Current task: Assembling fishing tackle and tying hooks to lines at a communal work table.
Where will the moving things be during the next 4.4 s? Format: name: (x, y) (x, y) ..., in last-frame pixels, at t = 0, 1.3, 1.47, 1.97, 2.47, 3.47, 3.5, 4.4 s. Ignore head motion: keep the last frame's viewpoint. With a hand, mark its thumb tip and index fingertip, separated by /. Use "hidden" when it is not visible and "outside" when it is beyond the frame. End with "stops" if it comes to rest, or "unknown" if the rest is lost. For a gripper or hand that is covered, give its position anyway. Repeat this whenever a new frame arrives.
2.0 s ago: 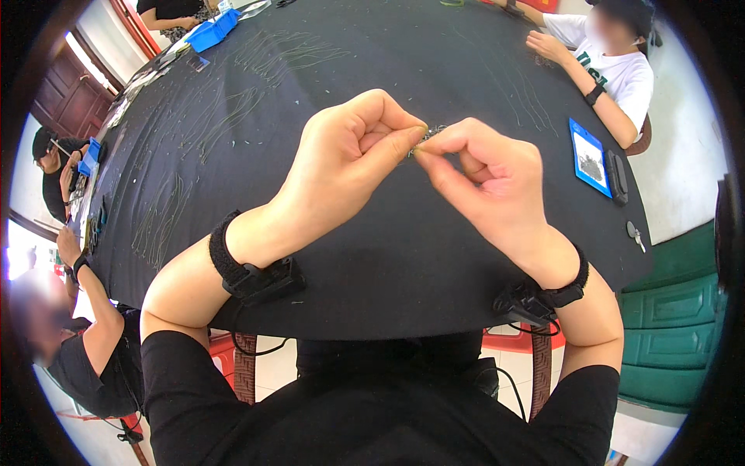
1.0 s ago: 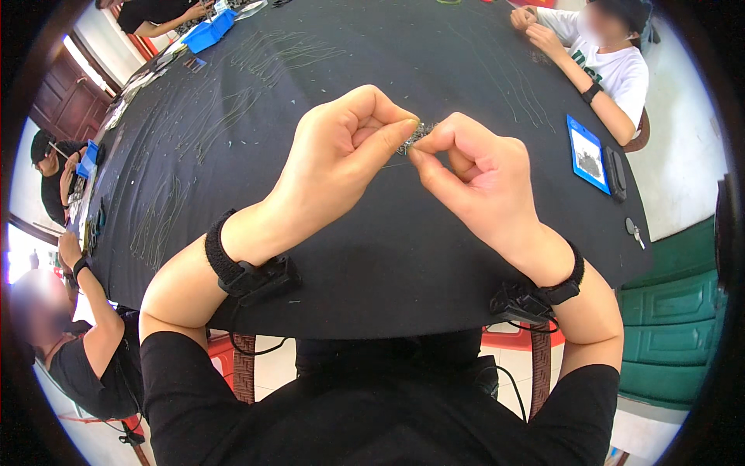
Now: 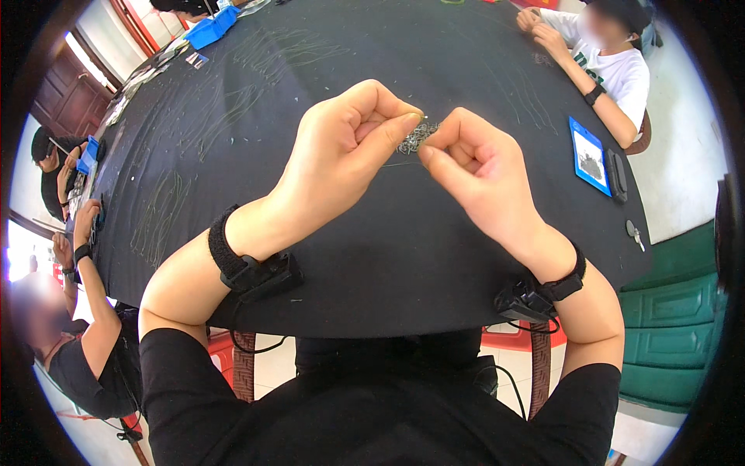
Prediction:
green fishing line with hook: (421, 128) (441, 135) (432, 132) (404, 121) (424, 113) (471, 66) (471, 64) (473, 133)
left hand: (410, 124)/(408, 123) (425, 147)/(418, 148) (419, 140)/(411, 139) (392, 88)/(401, 94) (414, 105)/(416, 111) (386, 85)/(388, 91) (383, 84)/(385, 90) (426, 116)/(423, 118)
right hand: (427, 152)/(432, 156) (448, 126)/(448, 124) (434, 135)/(431, 147) (418, 195)/(426, 187) (430, 183)/(445, 162) (570, 65)/(572, 78) (579, 64)/(579, 76) (517, 146)/(510, 132)

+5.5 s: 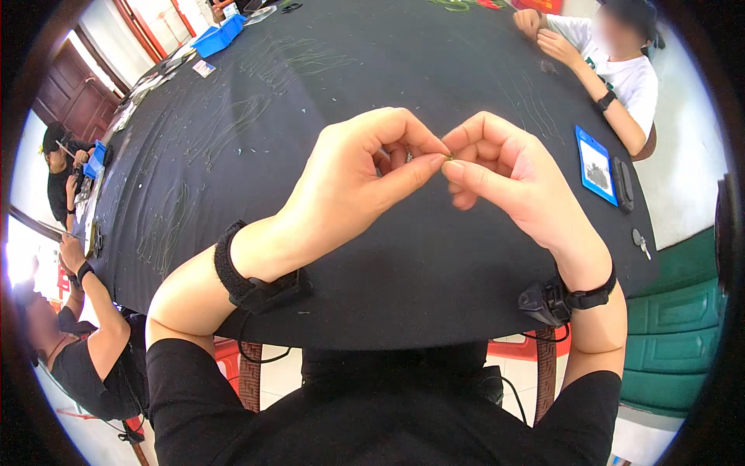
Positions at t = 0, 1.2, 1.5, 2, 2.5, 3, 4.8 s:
left hand: (430, 162)/(430, 157) (442, 158)/(441, 165) (440, 154)/(443, 166) (439, 153)/(439, 163) (437, 163)/(432, 158) (431, 167)/(427, 160) (431, 171)/(424, 165)
right hand: (449, 169)/(444, 152) (459, 153)/(459, 150) (458, 153)/(455, 152) (458, 154)/(458, 151) (463, 160)/(460, 157) (466, 167)/(465, 162) (471, 172)/(469, 156)

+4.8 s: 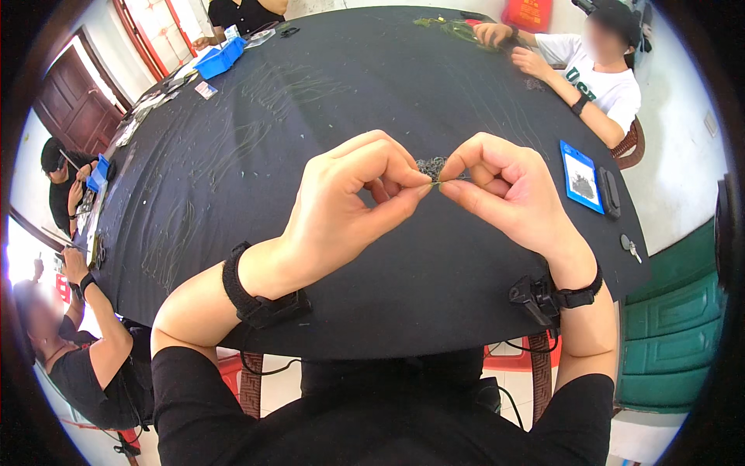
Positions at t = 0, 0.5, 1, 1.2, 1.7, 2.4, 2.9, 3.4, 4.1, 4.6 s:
green fishing line with hook: (435, 183) (436, 183) (434, 181) (428, 180) (474, 130) (532, 134) (524, 133) (492, 128) (442, 161) (450, 161)
left hand: (416, 191)/(409, 186) (415, 191)/(411, 186) (416, 191)/(409, 185) (415, 188)/(408, 182) (449, 158)/(446, 158) (468, 181)/(469, 184) (491, 214)/(491, 217) (441, 164)/(437, 164) (425, 166)/(424, 163) (436, 159)/(434, 153)
right hand: (452, 190)/(450, 176) (449, 188)/(448, 182) (451, 184)/(449, 181) (450, 186)/(451, 185) (537, 112)/(529, 131) (591, 95)/(582, 128) (592, 104)/(574, 121) (574, 91)/(557, 96) (453, 167)/(460, 155) (460, 165)/(466, 157)

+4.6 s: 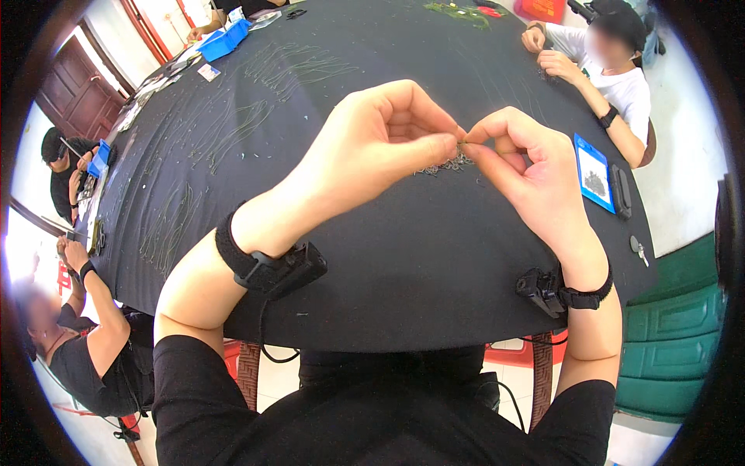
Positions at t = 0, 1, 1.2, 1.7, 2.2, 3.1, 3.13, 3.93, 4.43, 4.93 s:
green fishing line with hook: (461, 146) (481, 146) (489, 123) (242, 143) (173, 219) (175, 223) (175, 223) hidden hidden hidden
left hand: (447, 141)/(445, 136) (456, 153)/(444, 146) (438, 133)/(424, 125) (200, 141)/(200, 144) (136, 219)/(135, 222) (140, 233)/(141, 236) (140, 234)/(141, 236) (289, 217)/(301, 214) (413, 174)/(414, 187) (391, 180)/(387, 184)
right hand: (472, 150)/(479, 142) (488, 155)/(487, 148) (506, 130)/(509, 134) (482, 173)/(490, 177) (475, 179)/(480, 182) (472, 186)/(479, 188) (471, 185)/(478, 188) (525, 123)/(528, 125) (507, 136)/(510, 134) (517, 129)/(522, 127)

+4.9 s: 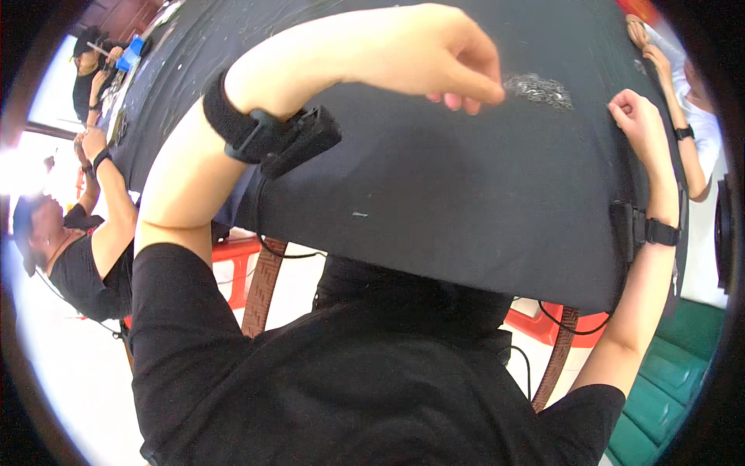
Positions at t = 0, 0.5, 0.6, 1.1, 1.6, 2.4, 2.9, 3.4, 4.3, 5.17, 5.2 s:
green fishing line: hidden hidden hidden (599, 102) (598, 100) (593, 114) (572, 94) (513, 79) (549, 104) (557, 102) (557, 102)
left hand: (504, 97)/(489, 101) (540, 104)/(540, 93) (545, 113)/(545, 102) (541, 157)/(534, 160) (545, 98)/(545, 99) (547, 101)/(546, 107) (553, 80)/(559, 71) (480, 31)/(478, 5) (546, 98)/(535, 107) (553, 98)/(544, 107) (554, 97)/(544, 106)
right hand: (612, 106)/(617, 107) (617, 97)/(616, 102) (616, 97)/(617, 102) (604, 107)/(608, 104) (612, 97)/(615, 95) (600, 115)/(602, 112) (596, 101)/(597, 99) (587, 110)/(592, 105) (568, 116)/(577, 107) (571, 117)/(584, 111) (572, 117)/(584, 112)

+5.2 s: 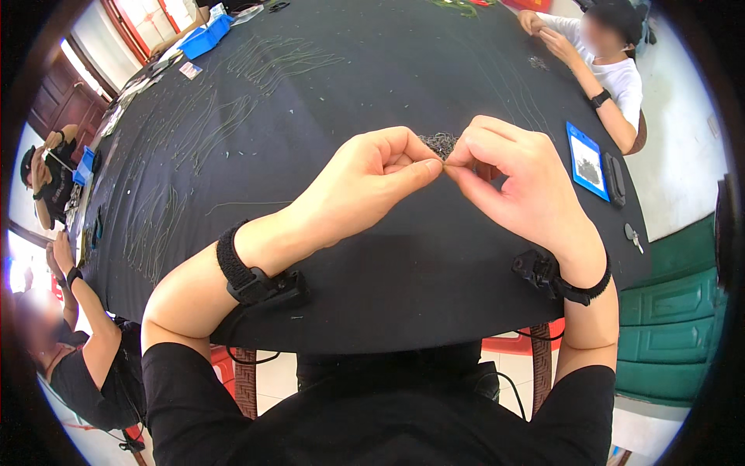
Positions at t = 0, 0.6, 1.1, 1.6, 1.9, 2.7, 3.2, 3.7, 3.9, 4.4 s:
green fishing line: (443, 165) (439, 163) (444, 165) (429, 169) (425, 158) (440, 158) (434, 151) (434, 151) (438, 156) (442, 162)
small metal fishing hook: (476, 174) (476, 174) (476, 174) (476, 174) (475, 176) (442, 163) (433, 158) (440, 152) (440, 157) (442, 164)
left hand: (438, 164)/(436, 172) (438, 160)/(432, 172) (437, 162)/(434, 172) (422, 163)/(420, 171) (416, 154)/(415, 162) (430, 155)/(428, 163) (427, 147)/(425, 155) (422, 146)/(423, 156) (425, 149)/(428, 159) (433, 158)/(435, 167)
right hand: (460, 173)/(470, 165) (460, 167)/(463, 156) (464, 166)/(472, 162) (503, 148)/(506, 144) (483, 174)/(482, 168) (449, 165)/(449, 173) (446, 159)/(455, 160) (454, 155)/(460, 153) (462, 154)/(467, 151) (462, 172)/(470, 163)

